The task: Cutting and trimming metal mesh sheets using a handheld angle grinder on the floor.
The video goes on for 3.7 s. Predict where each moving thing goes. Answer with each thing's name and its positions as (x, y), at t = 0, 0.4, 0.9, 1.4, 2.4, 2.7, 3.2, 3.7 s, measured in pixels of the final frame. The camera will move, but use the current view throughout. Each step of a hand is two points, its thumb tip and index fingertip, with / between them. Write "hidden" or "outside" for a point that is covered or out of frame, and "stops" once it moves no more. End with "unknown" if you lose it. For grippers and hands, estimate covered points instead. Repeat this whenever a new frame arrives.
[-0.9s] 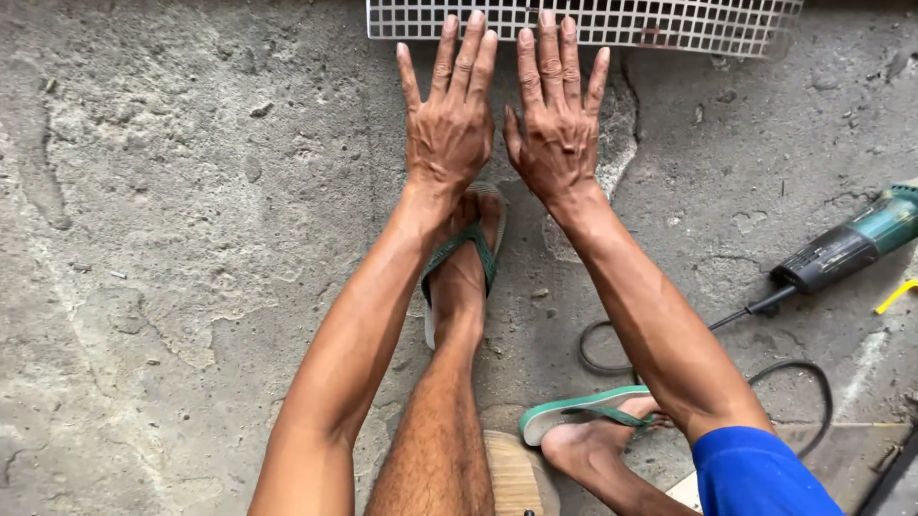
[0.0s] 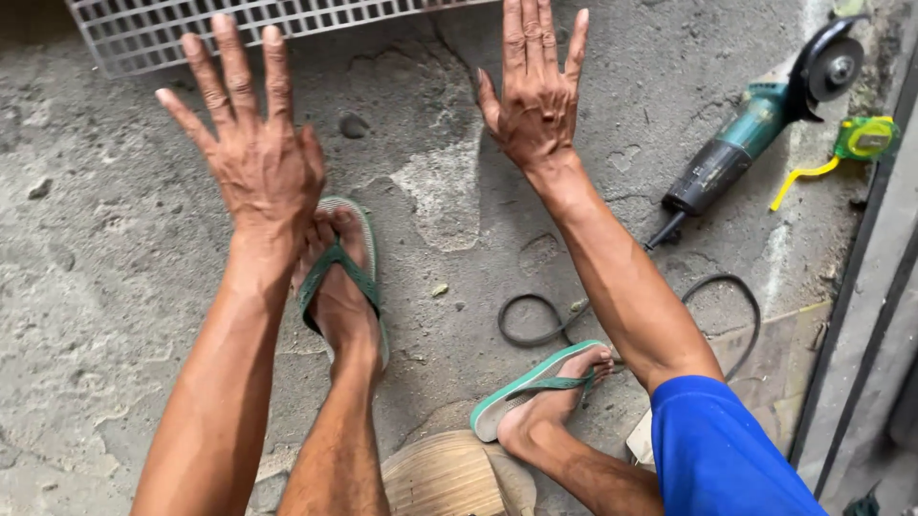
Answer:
perforated metal mesh sheet: (287, 17) (287, 17) (287, 17) outside outside outside (480, 16) (480, 16)
teal and black angle grinder: (760, 122) (760, 122) (760, 122) (760, 122) (760, 122) (760, 122) (697, 160) (708, 168)
left hand: (286, 119)/(275, 36) (289, 123)/(276, 31) (296, 126)/(282, 38) (300, 134)/(285, 44) (333, 39)/(345, 40) (313, 48)/(324, 60) (558, 209)/(531, 184) (673, 269)/(644, 261)
right hand: (481, 66)/outside (523, 45)/outside (600, 5)/(581, 7) (586, 4)/(574, 4) (575, 35)/(563, 31) (685, 112)/(685, 113) (715, 136)/(696, 135) (702, 182)/(655, 141)

